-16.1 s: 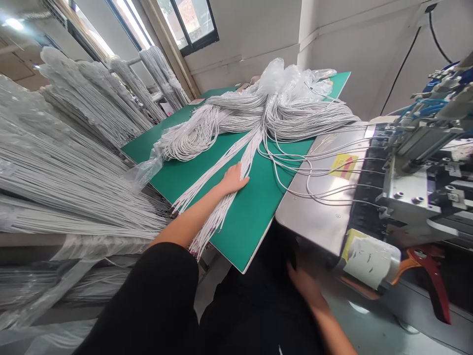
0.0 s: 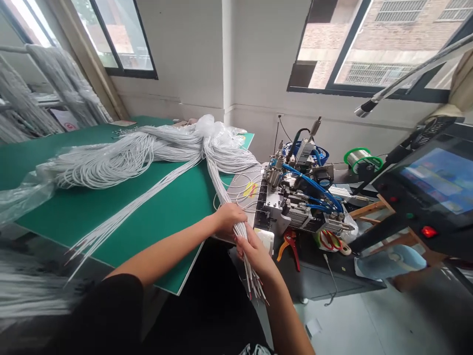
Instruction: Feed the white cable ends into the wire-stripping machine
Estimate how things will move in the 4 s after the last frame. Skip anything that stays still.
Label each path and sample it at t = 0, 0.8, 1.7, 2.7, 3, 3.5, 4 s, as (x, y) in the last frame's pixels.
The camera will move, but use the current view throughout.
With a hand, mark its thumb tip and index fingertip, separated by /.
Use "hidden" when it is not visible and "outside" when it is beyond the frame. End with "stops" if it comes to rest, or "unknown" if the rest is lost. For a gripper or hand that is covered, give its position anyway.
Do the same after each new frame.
bundle of white cables: (231, 215) (237, 230) (185, 225) (207, 206) (236, 208) (245, 211) (244, 220)
smaller bunch of white cables: hidden hidden hidden (132, 238) (155, 234) (147, 222) (135, 208)
left hand: (242, 228)/(242, 224) (242, 236)/(246, 234) (195, 233)/(193, 233) (162, 223)/(173, 208) (193, 222)/(201, 212) (155, 220)/(169, 209) (243, 217)/(255, 209)
right hand: (236, 236)/(236, 224) (261, 289)/(257, 276) (201, 202)/(199, 208) (203, 196)/(205, 201) (232, 203)/(232, 209) (247, 216)/(243, 218) (253, 234)/(246, 236)

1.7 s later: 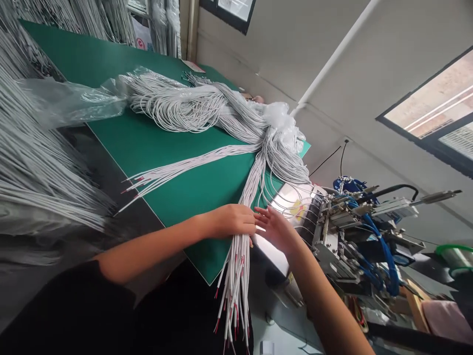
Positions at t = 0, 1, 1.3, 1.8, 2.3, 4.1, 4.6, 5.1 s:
bundle of white cables: (242, 222) (273, 216) (303, 236) (306, 242) (301, 250) (279, 218) (281, 219) (281, 230)
smaller bunch of white cables: hidden (205, 217) (220, 221) (204, 194) (207, 179) stops
left hand: (254, 239)/(247, 234) (216, 202)/(231, 193) (242, 217)/(252, 210) (204, 191)/(217, 186) (293, 242)/(311, 242) (300, 241)/(302, 252) (298, 239)/(305, 255) (296, 244)/(301, 255)
right hand: (264, 206)/(258, 209) (272, 203)/(272, 209) (301, 228)/(296, 233) (310, 250)/(297, 246) (319, 281)/(302, 273) unknown

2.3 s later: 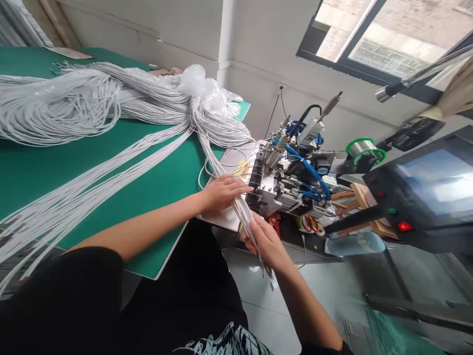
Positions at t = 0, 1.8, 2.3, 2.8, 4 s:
bundle of white cables: (238, 202) (220, 183) (225, 183) (229, 193) (233, 199)
left hand: (235, 198)/(250, 191) (239, 195)/(248, 203) (240, 194)/(254, 204) (242, 199)/(250, 205) (240, 198)/(249, 201)

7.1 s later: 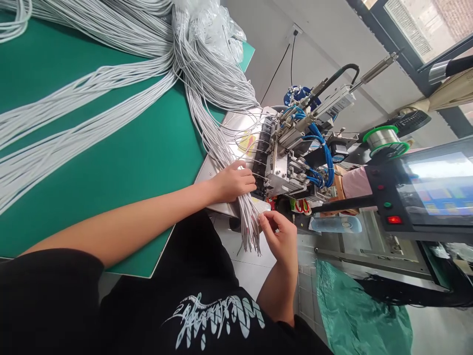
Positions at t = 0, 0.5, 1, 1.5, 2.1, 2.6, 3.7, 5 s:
single white cable: (256, 209) (268, 187) (265, 192) (262, 191) (261, 192) hidden hidden hidden
left hand: (247, 183)/(252, 189) (253, 183)/(260, 182) (251, 185)/(246, 190) (251, 182)/(253, 187) (247, 186)/(248, 189) (245, 186)/(251, 188) (252, 184)/(247, 190) (243, 187)/(244, 189)
right hand: (263, 217)/(260, 220) (281, 190)/(277, 192) (279, 191)/(275, 190) (271, 194)/(270, 198) (270, 194)/(271, 202) (279, 204)/(274, 209) (275, 196)/(270, 193) (278, 200)/(274, 206)

